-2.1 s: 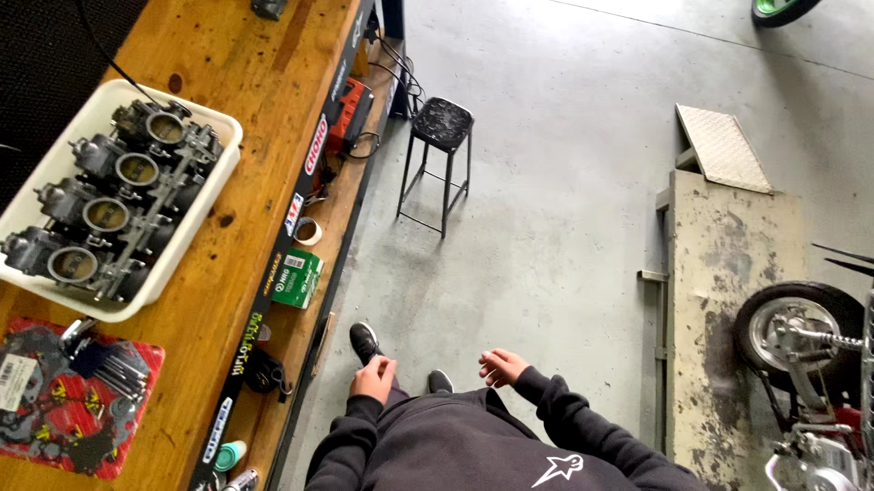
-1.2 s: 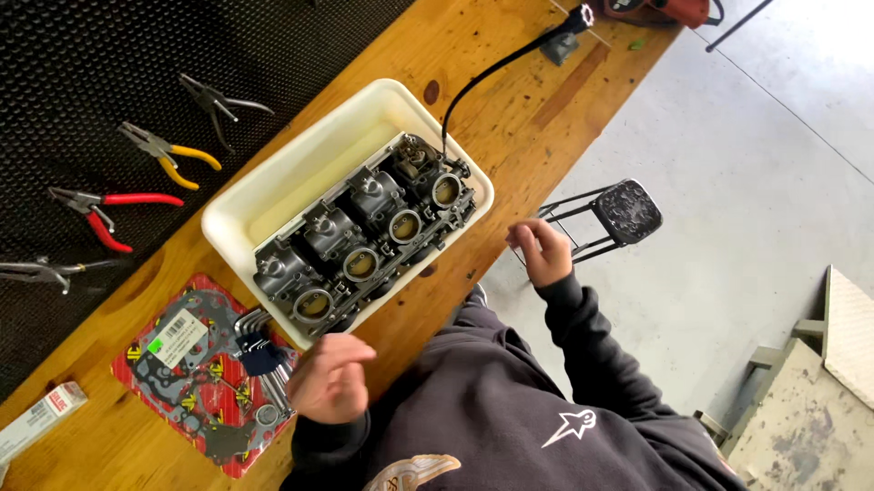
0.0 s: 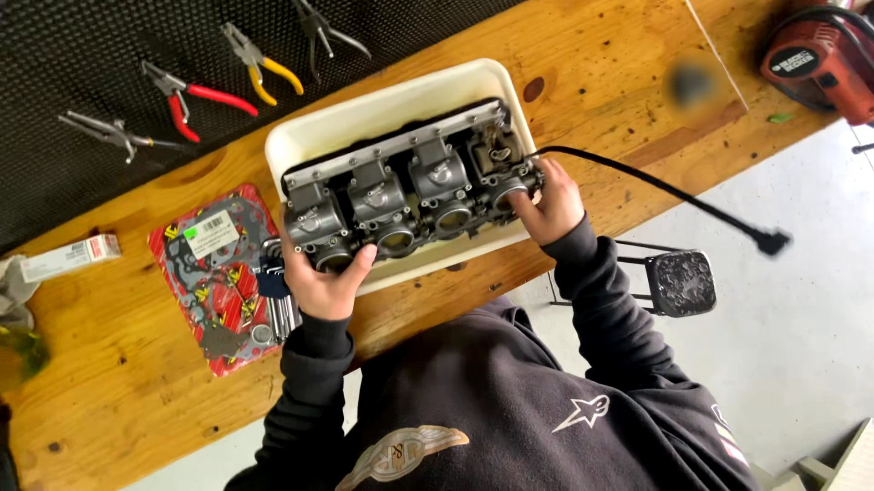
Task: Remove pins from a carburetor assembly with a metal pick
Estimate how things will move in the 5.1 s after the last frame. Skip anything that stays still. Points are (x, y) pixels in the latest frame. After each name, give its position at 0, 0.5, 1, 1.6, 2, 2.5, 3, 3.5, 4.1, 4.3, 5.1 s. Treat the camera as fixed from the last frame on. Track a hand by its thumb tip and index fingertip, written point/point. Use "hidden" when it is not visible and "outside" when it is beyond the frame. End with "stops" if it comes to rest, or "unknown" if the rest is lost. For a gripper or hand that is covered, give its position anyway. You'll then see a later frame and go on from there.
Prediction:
four-carburetor assembly with black cable: (407, 191) (408, 172) (413, 169) (408, 177) (421, 181) (423, 180) (412, 180) stops
thin L-shaped metal pick: hidden hidden hidden hidden hidden (236, 300) (239, 295) (316, 291) (460, 285) (469, 264) (476, 199)
left hand: (377, 240)/(292, 203) (351, 217)/(287, 172) (362, 224)/(299, 193) (361, 243)/(302, 202) (267, 259)/(261, 243) (240, 312)/(232, 324) (257, 308)/(247, 314) (443, 309)/(436, 311) (438, 292)/(436, 293) (439, 244)/(448, 239) (466, 203)/(444, 163)
right hand: (512, 193)/(527, 164) (521, 202)/(538, 180) (506, 187)/(516, 156) (489, 199)/(512, 160) (491, 205)/(512, 173) (506, 192)/(508, 164) (518, 218)/(539, 177) (442, 315)/(437, 309) (480, 275)/(482, 284) (489, 274)/(493, 272) (492, 189)/(489, 204)

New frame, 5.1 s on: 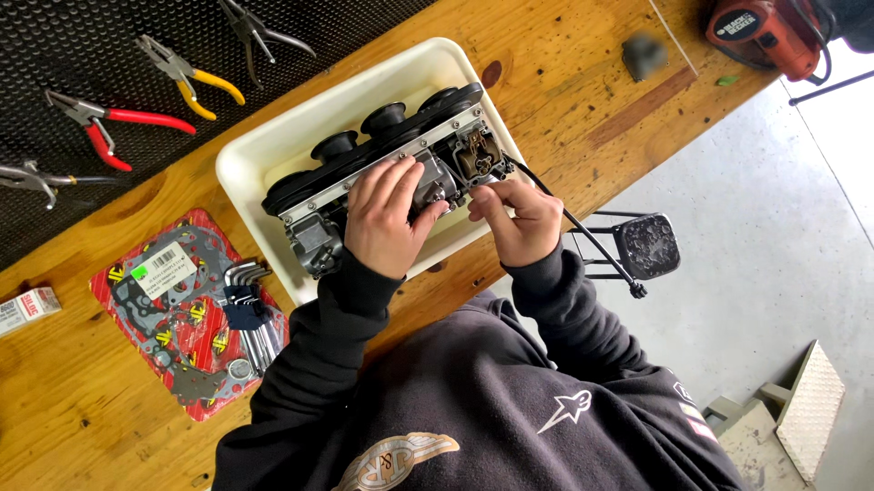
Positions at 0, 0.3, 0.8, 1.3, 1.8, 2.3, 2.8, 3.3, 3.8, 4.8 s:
four-carburetor assembly with black cable: (385, 180) (386, 180) (391, 183) (395, 183) (397, 177) (397, 179) (397, 179) (393, 182) (399, 185) (400, 190)
thin L-shaped metal pick: (462, 199) (450, 207) hidden hidden hidden (470, 221) (477, 220) (483, 219) (490, 218) (489, 231)
left hand: (449, 203)/(421, 163) (448, 202)/(422, 163) (470, 192)/(477, 170) (465, 185)/(472, 172) (460, 183)/(465, 179) (477, 233)/(479, 225) (490, 230)/(489, 223) (491, 217)/(492, 210) stops
right hand: (478, 188)/(476, 203) (457, 202)/(455, 215) (481, 185)/(482, 178) (473, 201)/(457, 187) (476, 211)/(459, 197) (485, 257)/(462, 262) (498, 233)/(477, 249) (513, 217)/(493, 235) (506, 218)/(506, 247) (497, 235)/(480, 217)

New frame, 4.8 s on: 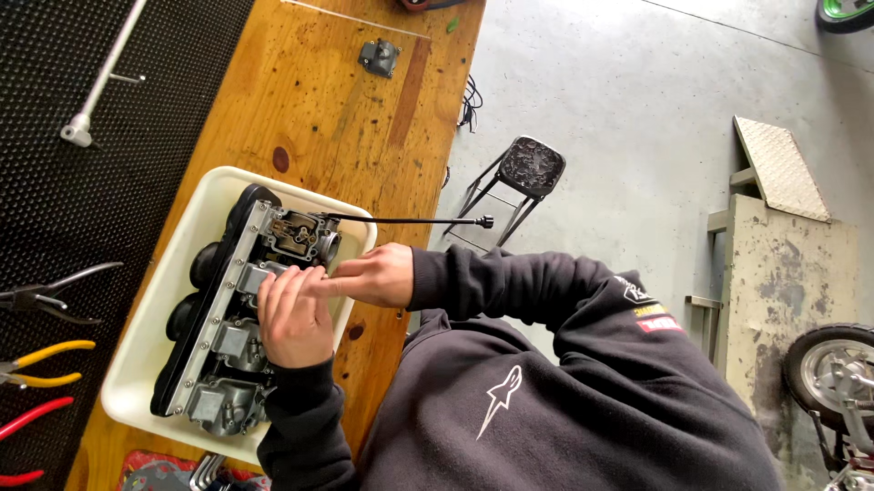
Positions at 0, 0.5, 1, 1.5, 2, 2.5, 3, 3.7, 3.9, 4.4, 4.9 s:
thin L-shaped metal pick: (334, 285) (338, 290) (336, 289) (334, 288) (340, 281) (333, 287) (317, 279) (325, 291) (330, 291) (317, 274) (321, 282)
left hand: (322, 276)/(320, 268) (321, 278)/(318, 271) (324, 279)/(322, 272) (325, 276)/(320, 272) (329, 273)/(321, 271) (321, 274)/(318, 267) (299, 275)/(304, 266) (304, 271)/(303, 267) stops
right hand: (342, 283)/(312, 284) (333, 323)/(325, 284) (341, 269)/(322, 285) (332, 304)/(324, 288) (340, 263)/(322, 290) (331, 304)/(314, 289) (328, 286)/(340, 301) (328, 292)/(306, 282) (332, 317)/(306, 282) (334, 272)/(318, 297) (317, 300)/(313, 289)

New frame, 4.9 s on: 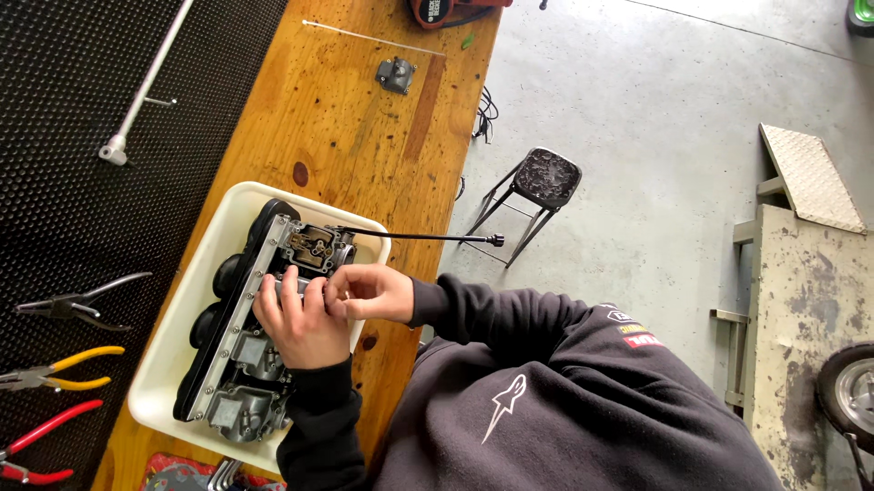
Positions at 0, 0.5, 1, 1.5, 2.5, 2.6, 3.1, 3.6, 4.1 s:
left hand: (324, 280)/(319, 281) (322, 287)/(319, 280) (322, 281)/(320, 282) (323, 283)/(322, 280) (282, 316)/(280, 309) (289, 313)/(283, 307) (287, 310)/(282, 305) (278, 319)/(250, 300) (288, 313)/(277, 300)
right hand: (332, 313)/(328, 302) (340, 285)/(344, 311) (335, 322)/(335, 312) (336, 312)/(345, 309) (321, 328)/(336, 328) (321, 329)/(336, 328) (328, 328)/(339, 330) (306, 341)/(323, 333) (273, 339)/(289, 330)

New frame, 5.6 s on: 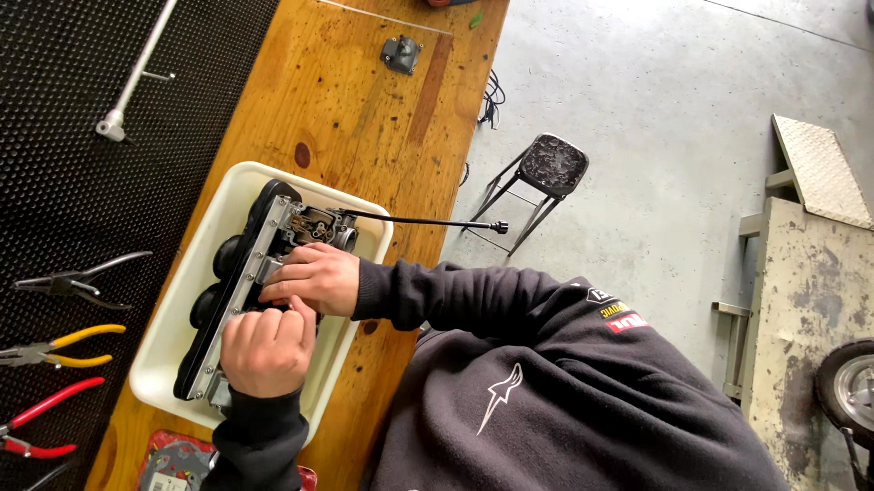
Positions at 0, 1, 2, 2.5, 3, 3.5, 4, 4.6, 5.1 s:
left hand: (291, 299)/(288, 340) (273, 287)/(283, 284) (277, 312)/(302, 299) (276, 306)/(305, 292) (302, 288)/(291, 309) (312, 314)/(315, 304) (295, 314)/(313, 293) (296, 302)/(294, 289) (292, 296)/(286, 295)
right hand: (286, 297)/(263, 298) (286, 305)/(273, 292) (277, 318)/(253, 297) (280, 317)/(259, 295) (274, 310)/(257, 295) (276, 313)/(253, 300) (280, 319)/(254, 299) (282, 306)/(275, 292) (275, 307)/(268, 292)

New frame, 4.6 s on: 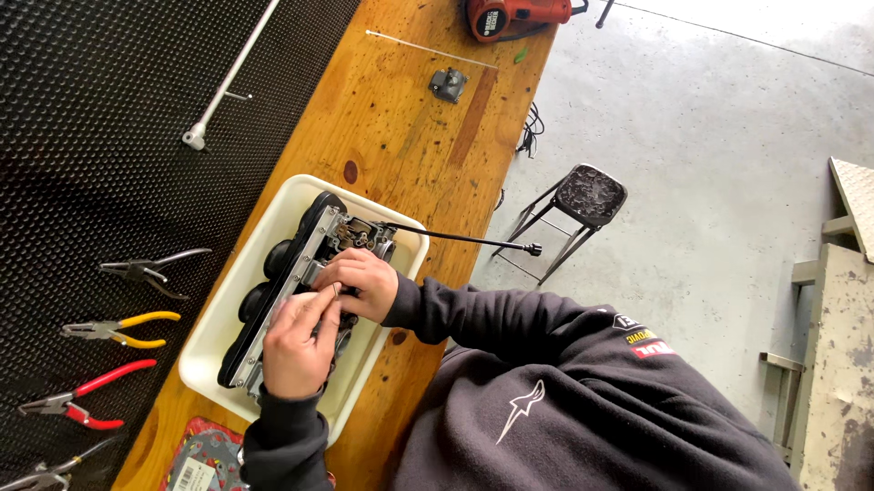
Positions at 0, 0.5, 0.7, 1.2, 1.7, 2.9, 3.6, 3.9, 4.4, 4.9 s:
thin L-shaped metal pick: (337, 295) (332, 299) (321, 308) (336, 313) (329, 304) (328, 300) (328, 298) (350, 288) (383, 273) (387, 275)
left hand: (339, 300)/(338, 288) (335, 295)/(331, 293) (333, 295)/(323, 293) (334, 297)/(326, 301) (335, 295)/(327, 305) (317, 303)/(308, 286) (310, 298)/(303, 285) (309, 300)/(308, 290) (313, 295)/(310, 292) (310, 292)/(301, 287)
right hand: (325, 304)/(320, 291) (319, 304)/(314, 290) (320, 303)/(318, 292) (317, 305)/(316, 292) (320, 303)/(313, 291) (315, 301)/(311, 293) (312, 302)/(305, 292) (315, 300)/(311, 293) (351, 281)/(348, 275) (357, 281)/(350, 277)

